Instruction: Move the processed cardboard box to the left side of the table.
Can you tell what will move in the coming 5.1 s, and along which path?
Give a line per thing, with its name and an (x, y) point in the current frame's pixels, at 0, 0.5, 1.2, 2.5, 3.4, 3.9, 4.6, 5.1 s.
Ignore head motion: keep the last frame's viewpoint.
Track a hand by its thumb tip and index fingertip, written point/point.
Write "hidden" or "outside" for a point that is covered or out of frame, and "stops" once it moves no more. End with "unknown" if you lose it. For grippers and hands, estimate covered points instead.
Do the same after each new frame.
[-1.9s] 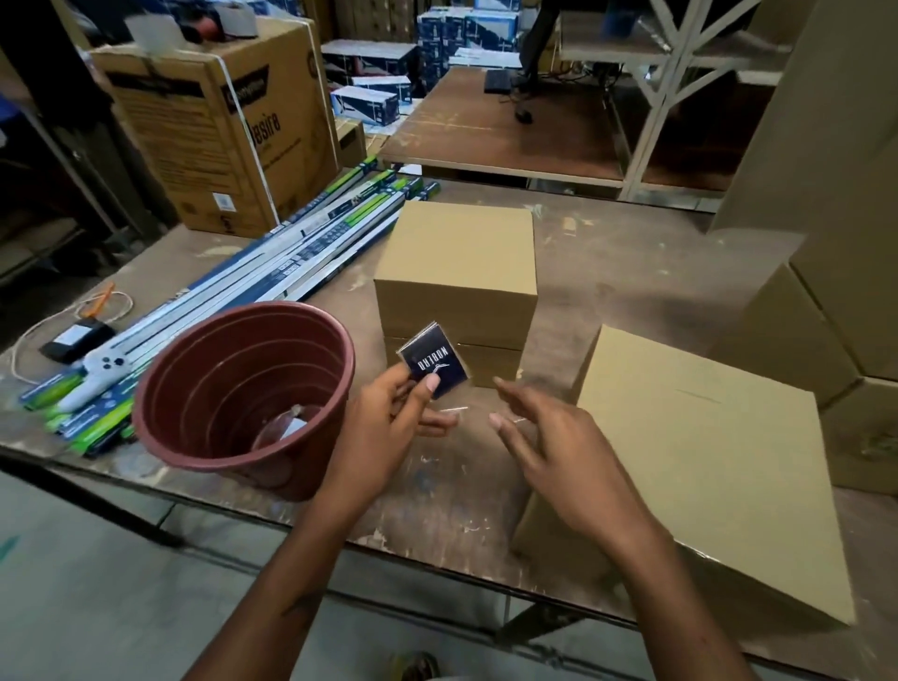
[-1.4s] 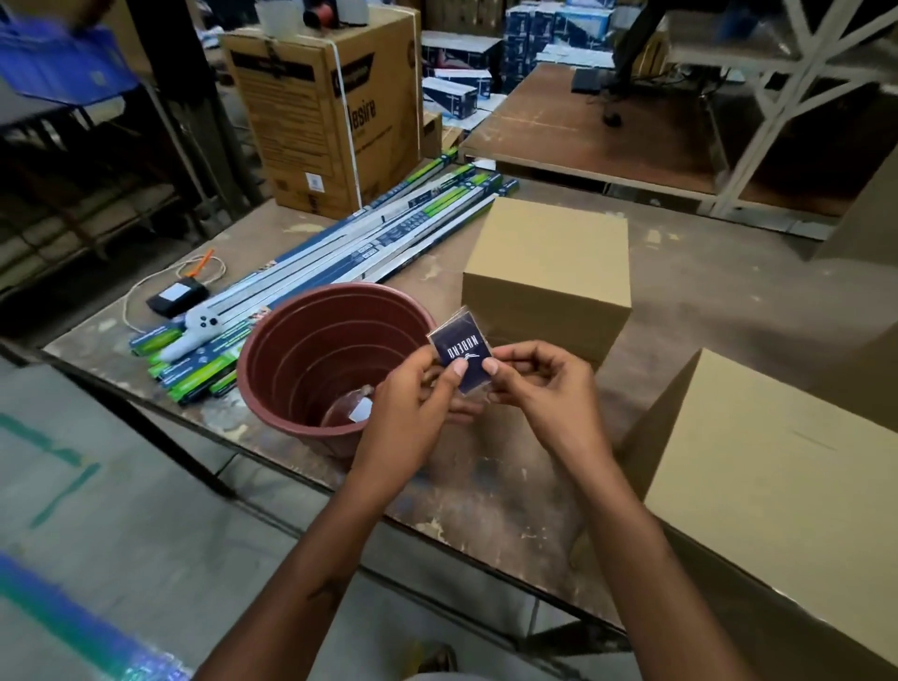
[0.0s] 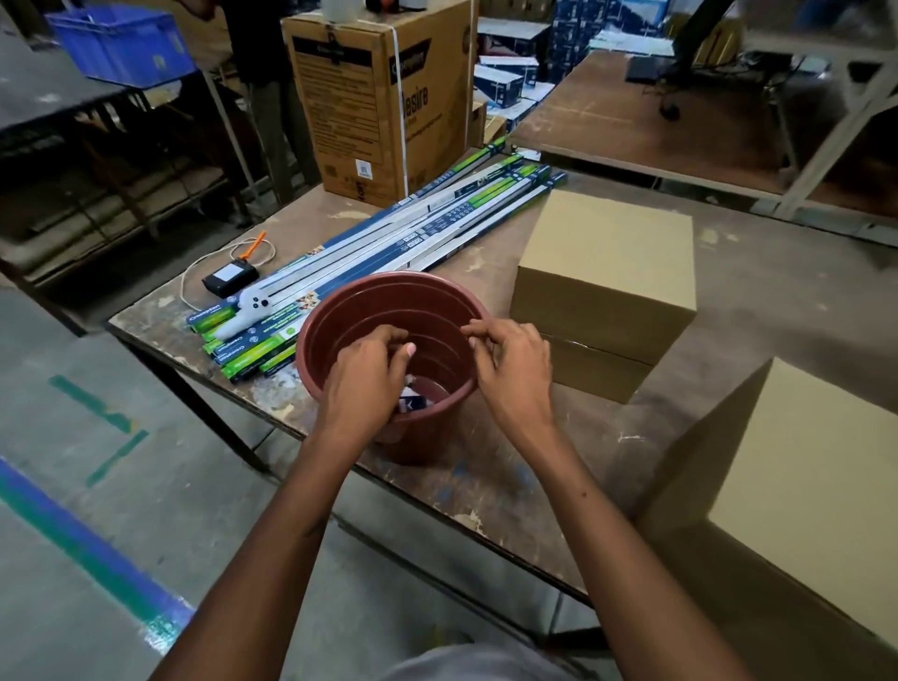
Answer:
taped brown cardboard box: (789, 506) (789, 506) outside outside outside outside outside (850, 396)
left hand: (409, 339)/(406, 329) (617, 373)/(622, 351) (798, 464)/(775, 407) (830, 496)/(770, 405) (896, 487)/(875, 435) (865, 451)/(832, 390) (856, 445)/(760, 323) (738, 448)/(672, 369)
right hand: (477, 337)/(465, 326) (625, 379)/(626, 359) (831, 487)/(820, 442) outside outside outside outside (815, 478)/outside

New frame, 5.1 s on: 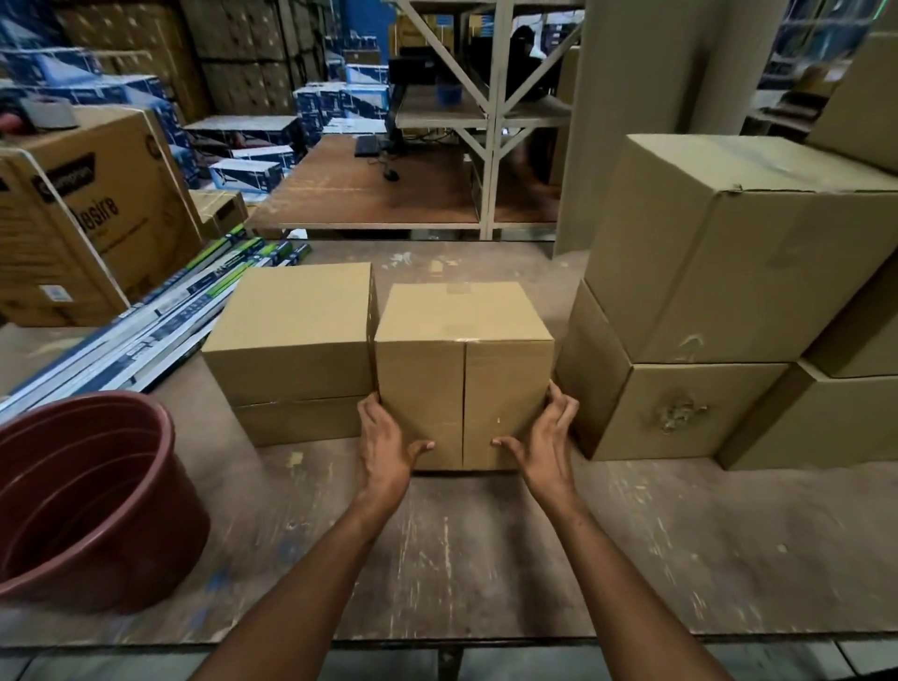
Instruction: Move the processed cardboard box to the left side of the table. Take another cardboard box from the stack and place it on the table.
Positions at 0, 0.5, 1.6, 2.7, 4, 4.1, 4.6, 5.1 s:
taped brown cardboard box: (464, 372) (450, 356) (443, 343) (448, 352) stops
brown cardboard box: (864, 98) (864, 98) (864, 98) (864, 98) (864, 98) (864, 98) outside outside
left hand: (436, 439)/(372, 394) (414, 409)/(371, 394) (459, 405)/(409, 380) (709, 325)/(665, 268) outside outside outside outside
right hand: (495, 438)/(550, 382) (495, 417)/(529, 382) (494, 405)/(521, 363) (737, 330)/(787, 284) outside outside outside outside

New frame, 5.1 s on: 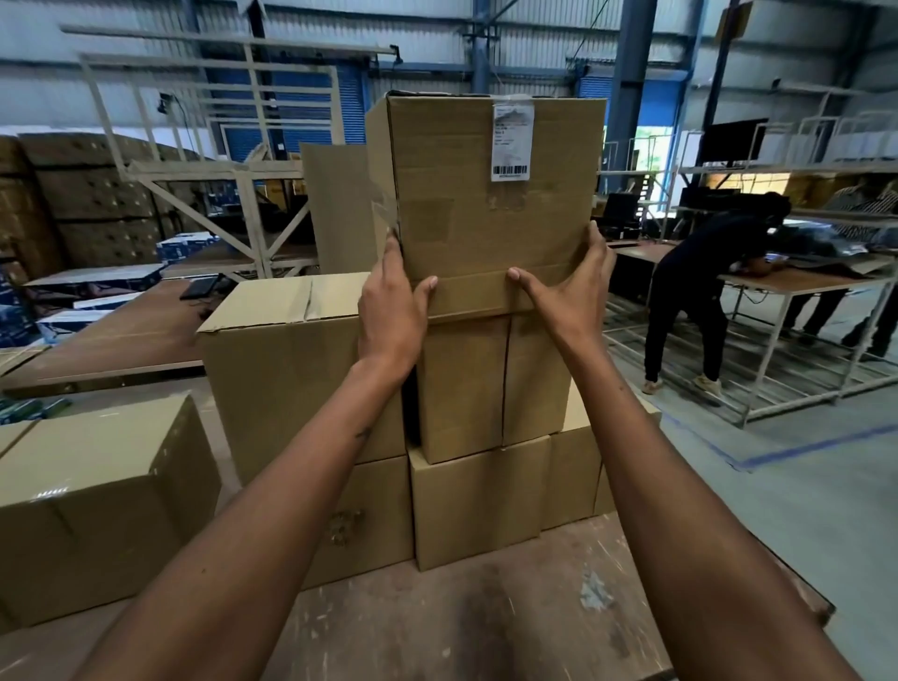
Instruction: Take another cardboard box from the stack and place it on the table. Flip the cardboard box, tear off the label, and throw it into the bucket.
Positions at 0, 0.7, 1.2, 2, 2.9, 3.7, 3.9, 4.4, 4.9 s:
brown cardboard box: (487, 208) (337, 239) (61, 276) outside outside (17, 642) (32, 640) (58, 633) (58, 633)
white barcode label: (512, 140) (336, 165) outside outside outside (8, 535) stops
left hand: (431, 271)/(382, 224) (203, 361)/(118, 300) outside outside outside outside outside outside outside
right hand: (509, 263)/(592, 223) (350, 346)/(471, 281) (59, 420)/(251, 317) outside outside/(96, 565) outside outside outside outside/(41, 531)

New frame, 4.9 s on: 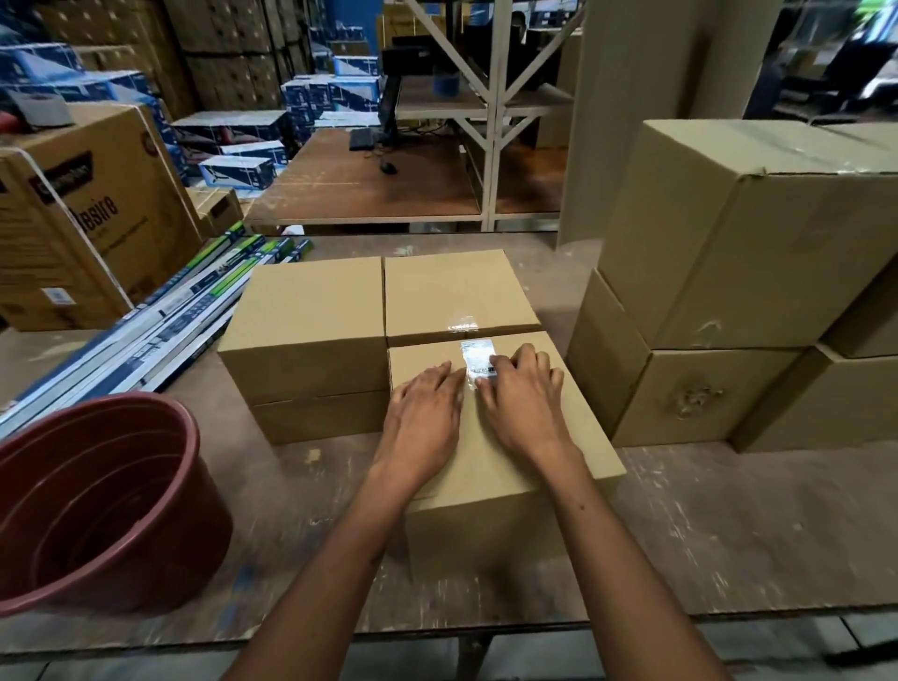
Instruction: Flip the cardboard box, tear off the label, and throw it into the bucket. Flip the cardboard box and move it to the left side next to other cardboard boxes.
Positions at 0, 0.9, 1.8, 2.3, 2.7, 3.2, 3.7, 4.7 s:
white barcode label: (478, 359) (477, 353) (455, 338) (400, 351) (266, 415) (107, 461) (82, 546) hidden
left hand: (456, 384)/(459, 358) (446, 369)/(441, 351) (448, 348)/(444, 365) (394, 360)/(391, 365) (253, 424)/(252, 430) (76, 483)/(74, 486) (47, 492)/(57, 487) (398, 422)/(395, 406)
right hand: (486, 373)/(496, 360) (465, 359)/(510, 351) (470, 336)/(465, 341) (415, 358)/(424, 353) (291, 426)/(294, 412) (130, 475)/(135, 461) (126, 465)/(133, 457) (407, 409)/(409, 394)

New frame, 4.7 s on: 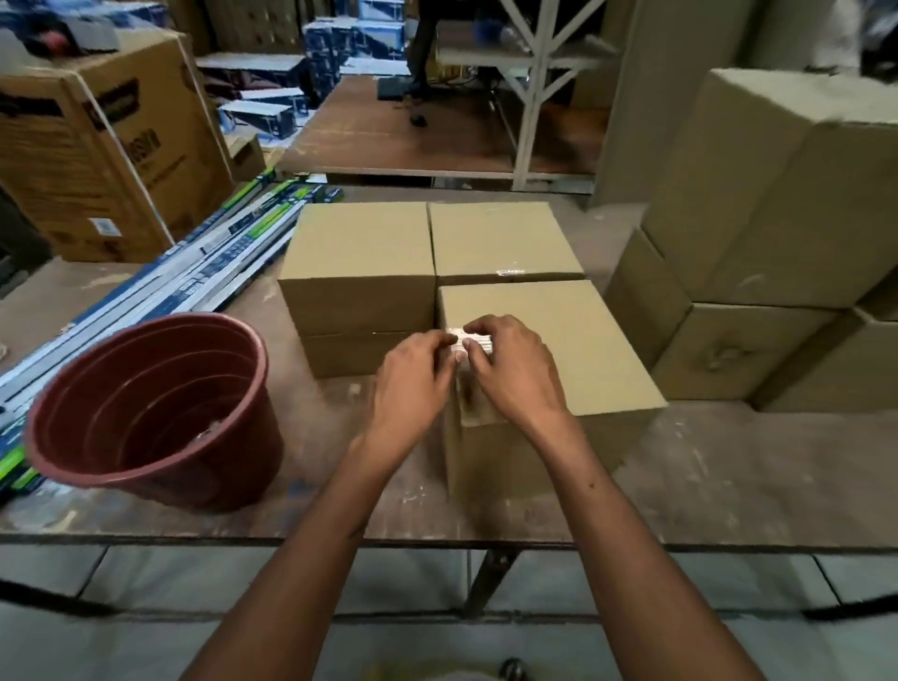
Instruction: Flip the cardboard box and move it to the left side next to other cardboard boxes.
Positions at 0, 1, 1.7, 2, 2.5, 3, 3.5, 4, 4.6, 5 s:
brown cardboard box: (544, 379) (523, 378) (521, 380) (520, 381) (517, 393) (510, 412) (505, 407) (501, 393) (508, 401) (508, 398)
left hand: (460, 347)/(455, 334) (493, 343)/(470, 322) (493, 335)/(456, 298) (489, 343)/(416, 292) (502, 352)/(413, 276) (489, 415)/(397, 328) (487, 402)/(445, 354) (479, 412)/(461, 383) (474, 355)/(464, 324) (477, 352)/(464, 326)
right hand: (469, 336)/(468, 324) (508, 336)/(513, 309) (562, 325)/(580, 309) (567, 336)/(603, 307) (564, 323)/(637, 276) (580, 334)/(629, 327) (578, 392)/(586, 369) (559, 405)/(562, 380) (484, 342)/(478, 313) (509, 358)/(525, 326)

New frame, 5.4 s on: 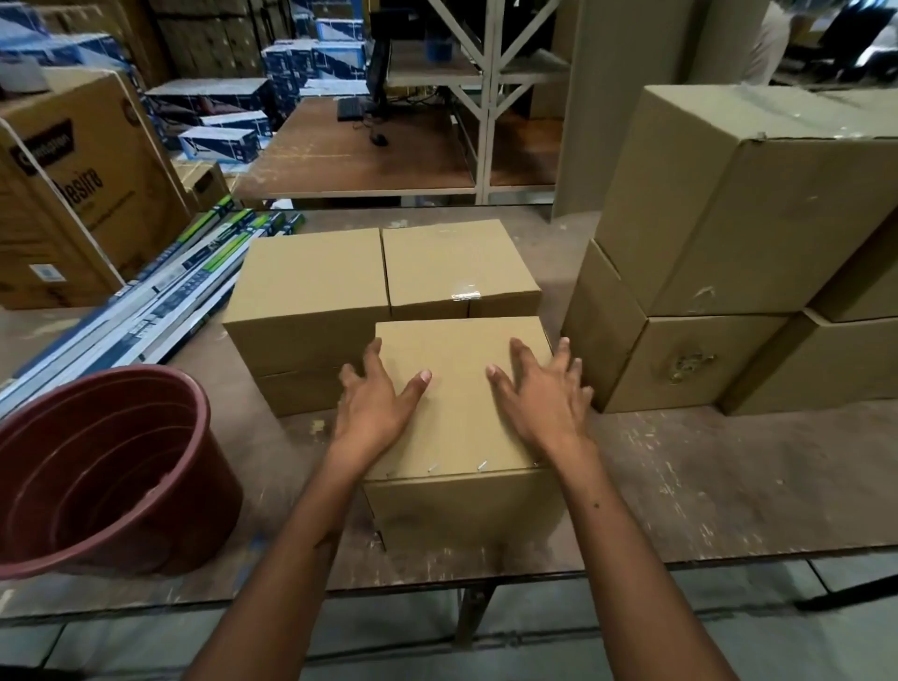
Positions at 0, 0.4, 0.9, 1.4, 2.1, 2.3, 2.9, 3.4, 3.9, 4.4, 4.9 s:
brown cardboard box: (463, 428) (459, 413) (459, 448) (452, 426) (460, 426) (458, 425) (465, 399) (437, 279) (410, 197) (430, 166) (441, 196)
left hand: (426, 364)/(378, 335) (438, 364)/(345, 299) (386, 424)/(336, 398) (393, 453)/(378, 447) (425, 405)/(405, 362) (422, 401)/(398, 364) (438, 392)/(361, 343) (402, 238)/(296, 176) (383, 157)/(265, 94) (401, 236)/(304, 151) (405, 277)/(338, 211)
right hand: (495, 362)/(519, 337) (490, 352)/(539, 305) (530, 395)/(577, 381) (527, 439)/(537, 405) (470, 405)/(481, 364) (470, 397)/(474, 363) (530, 379)/(547, 344) (526, 219)/(557, 177) (500, 141)/(532, 99) (472, 236)/(522, 150) (484, 281)/(517, 214)

